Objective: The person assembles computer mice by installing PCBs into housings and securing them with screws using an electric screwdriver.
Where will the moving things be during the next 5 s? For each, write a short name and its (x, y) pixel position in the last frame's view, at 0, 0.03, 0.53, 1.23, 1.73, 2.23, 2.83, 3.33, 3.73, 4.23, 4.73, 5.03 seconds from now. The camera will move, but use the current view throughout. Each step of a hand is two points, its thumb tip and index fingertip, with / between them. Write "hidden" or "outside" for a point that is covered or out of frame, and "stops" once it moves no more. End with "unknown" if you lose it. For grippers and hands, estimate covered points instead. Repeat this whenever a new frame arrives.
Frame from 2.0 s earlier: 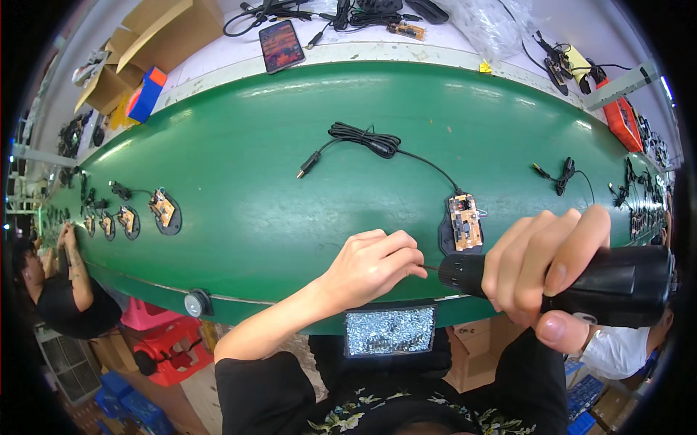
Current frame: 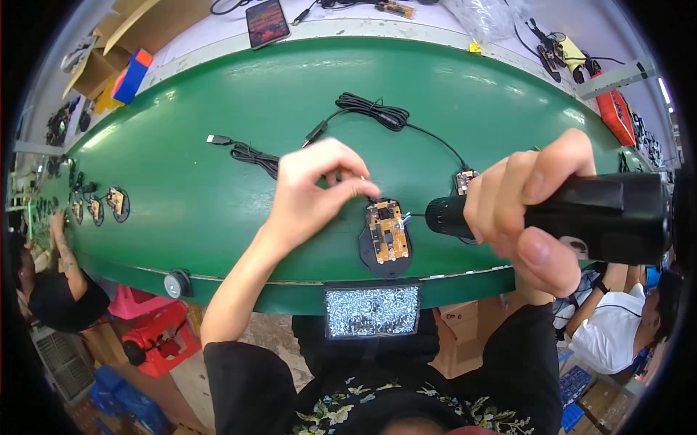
black electric screwdriver: (555, 216) (548, 214) (504, 198) (527, 237) (507, 235) (495, 216) (520, 209) (520, 188) (528, 182) (560, 204) (566, 183) (565, 233)
wired mouse base with circuit board: (387, 236) (383, 236) (376, 236) (396, 235) (398, 237) (422, 228) stops
left hand: (371, 172)/(363, 165) (373, 182)/(368, 176) (394, 216)/(388, 206) (402, 235)/(399, 226) (404, 243)/(399, 218) (389, 300)/(398, 276) (397, 319)/(399, 304) (405, 275)/(406, 265) (379, 202)/(383, 191) (380, 209)/(379, 200) (388, 223)/(385, 211) (395, 229)/(393, 216)
right hand: (542, 257)/(557, 181) (528, 246)/(542, 175) (457, 218)/(486, 169) (557, 302)/(584, 213) (522, 286)/(554, 206) (457, 253)/(488, 190) (434, 244)/(463, 202) (446, 242)/(461, 197) (454, 239)/(466, 195) (497, 244)/(516, 188) (560, 216)/(565, 148) (554, 298)/(587, 217)

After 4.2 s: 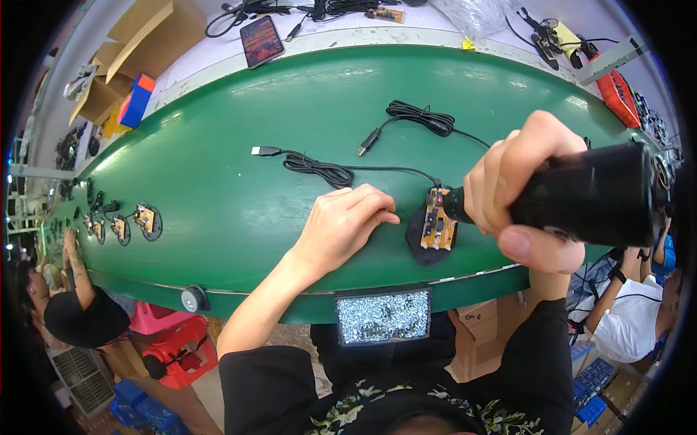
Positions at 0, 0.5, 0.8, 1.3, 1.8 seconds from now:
black electric screwdriver: (555, 199) (558, 177) (558, 229) (556, 235) (550, 240)
left hand: (390, 216)/(387, 207) (398, 229)/(394, 218) (405, 235)/(402, 222) (405, 236)/(405, 223) (401, 237)/(406, 227)
right hand: (494, 244)/(509, 187) (553, 212)/(555, 142) (551, 296)/(580, 210) (538, 300)/(571, 217) (518, 307)/(550, 223)

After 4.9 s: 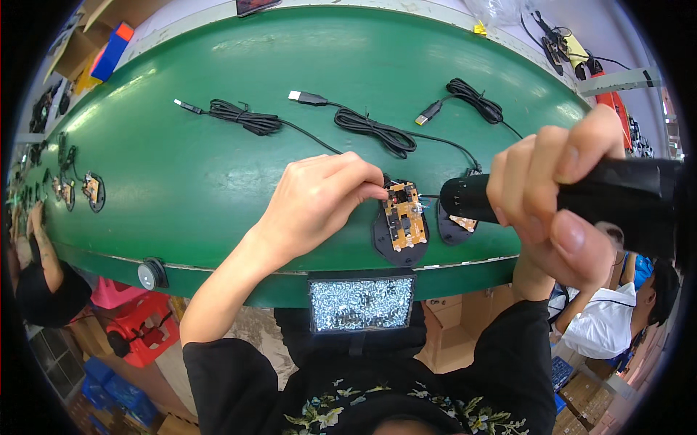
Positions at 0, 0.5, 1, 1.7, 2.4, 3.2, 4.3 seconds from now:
black electric screwdriver: (566, 203) (552, 173) (570, 235) (559, 255) (548, 197) (570, 268) (571, 274)
wired mouse base with circuit board: (402, 223) (407, 221) (403, 218) (452, 224) stops
left hand: (374, 190)/(374, 181) (388, 212)/(379, 199) (391, 221)/(386, 208) (395, 233)/(396, 221) (380, 310)/(400, 292) (402, 264)/(396, 248) (397, 241)/(398, 230)
right hand: (565, 236)/(576, 151) (499, 184)/(520, 138) (595, 303)/(633, 221) (561, 333)/(610, 243) (504, 223)/(525, 158) (600, 348)/(644, 275) (533, 343)/(577, 268)

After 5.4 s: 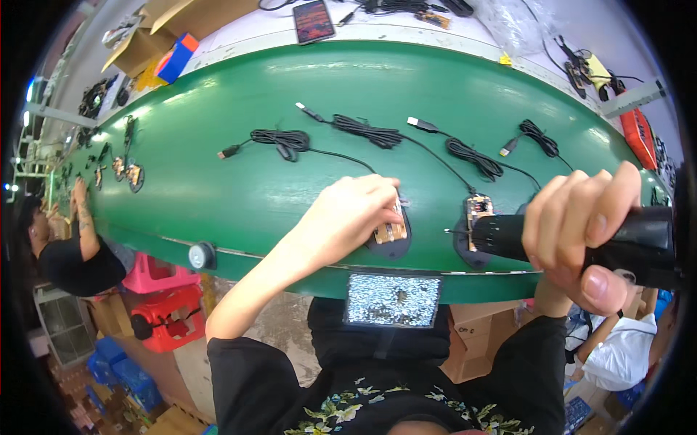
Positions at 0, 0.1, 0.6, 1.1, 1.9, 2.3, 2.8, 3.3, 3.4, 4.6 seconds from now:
black electric screwdriver: (577, 239) (580, 231) (531, 197) (515, 194) (540, 224) (542, 223) (544, 222) (546, 226) (545, 225) (547, 192)
wired mouse base with circuit board: (390, 226) (407, 236) (401, 207) (404, 205) (422, 205) (425, 207) (431, 210) (436, 212) (436, 212) (464, 214)
left hand: (383, 217)/(377, 205) (418, 230)/(410, 220) (406, 185)/(402, 177) (419, 213)/(412, 200) (426, 237)/(423, 218) (427, 237)/(423, 221) (425, 231)/(429, 220) (426, 231)/(428, 220) (426, 232)/(428, 221) (422, 213)/(419, 196)
right hand: (583, 290)/(607, 218) (576, 279)/(596, 207) (513, 236)/(531, 177) (477, 226)/(505, 179) (554, 282)/(587, 212) (557, 286)/(590, 214) (553, 288)/(586, 213) (557, 291)/(591, 219) (555, 290)/(589, 219) (547, 228)/(565, 167)

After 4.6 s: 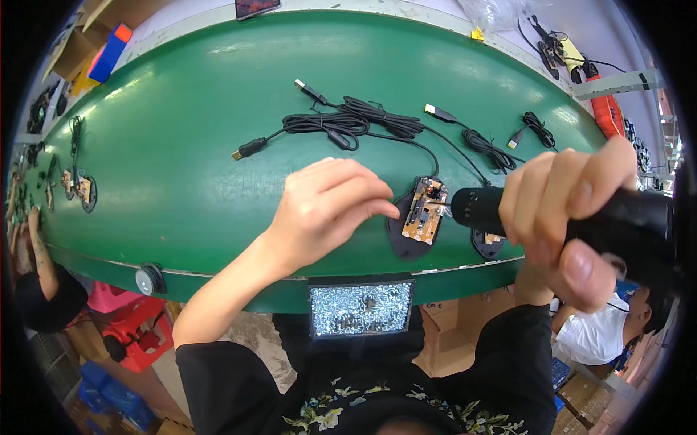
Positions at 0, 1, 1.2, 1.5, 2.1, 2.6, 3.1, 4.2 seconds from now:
black electric screwdriver: (568, 221) (579, 212) (572, 242) (566, 253) (565, 262) (562, 277) (587, 223) (600, 279)
left hand: (388, 212)/(385, 194) (395, 228)/(393, 214) (401, 228)/(413, 212) (410, 237)/(421, 217) (410, 237)/(413, 226) (405, 242)/(412, 228) (392, 219)/(398, 205) (392, 220)/(389, 209)
right hand: (565, 270)/(591, 190) (582, 240)/(596, 177) (598, 305)/(626, 230) (583, 325)/(618, 243) (564, 334)/(608, 259) (534, 338)/(581, 276) (595, 239)/(602, 188) (637, 339)/(666, 246)

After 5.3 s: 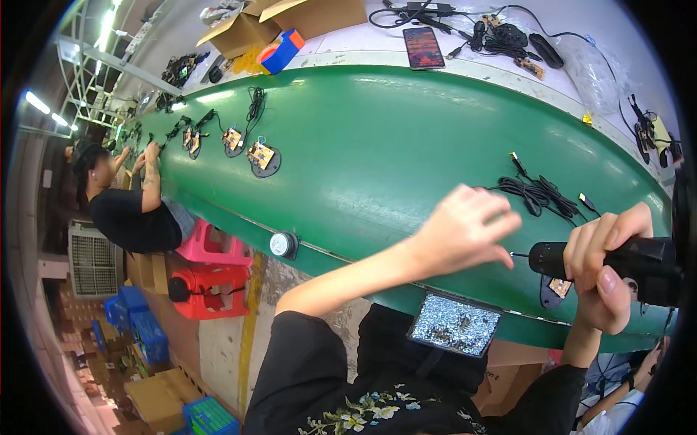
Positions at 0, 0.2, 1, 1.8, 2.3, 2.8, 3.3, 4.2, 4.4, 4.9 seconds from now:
black electric screwdriver: (610, 264) (632, 269) (613, 238) (579, 212) (617, 242) (618, 263) (609, 267) (579, 238) (583, 237) (607, 281)
wired mouse base with circuit board: (264, 159) (264, 159) (474, 253) (477, 253) (481, 258) (494, 257) (498, 254) (498, 233) (498, 233) (511, 245)
left hand: (503, 253)/(507, 217) (345, 142)/(324, 110) (466, 292)/(490, 259) (455, 313)/(466, 311) (488, 248)/(486, 235) (496, 262)/(497, 250) (495, 268)/(497, 256) (461, 327)/(470, 318) (469, 329)/(473, 321) (490, 275)/(490, 258)
right hand: (607, 276)/(620, 231) (646, 270)/(650, 224) (651, 242)/(624, 165) (550, 204)/(558, 179) (629, 250)/(630, 207) (640, 290)/(647, 236) (625, 292)/(634, 238) (568, 239)/(580, 211) (551, 247)/(569, 215) (632, 342)/(660, 270)

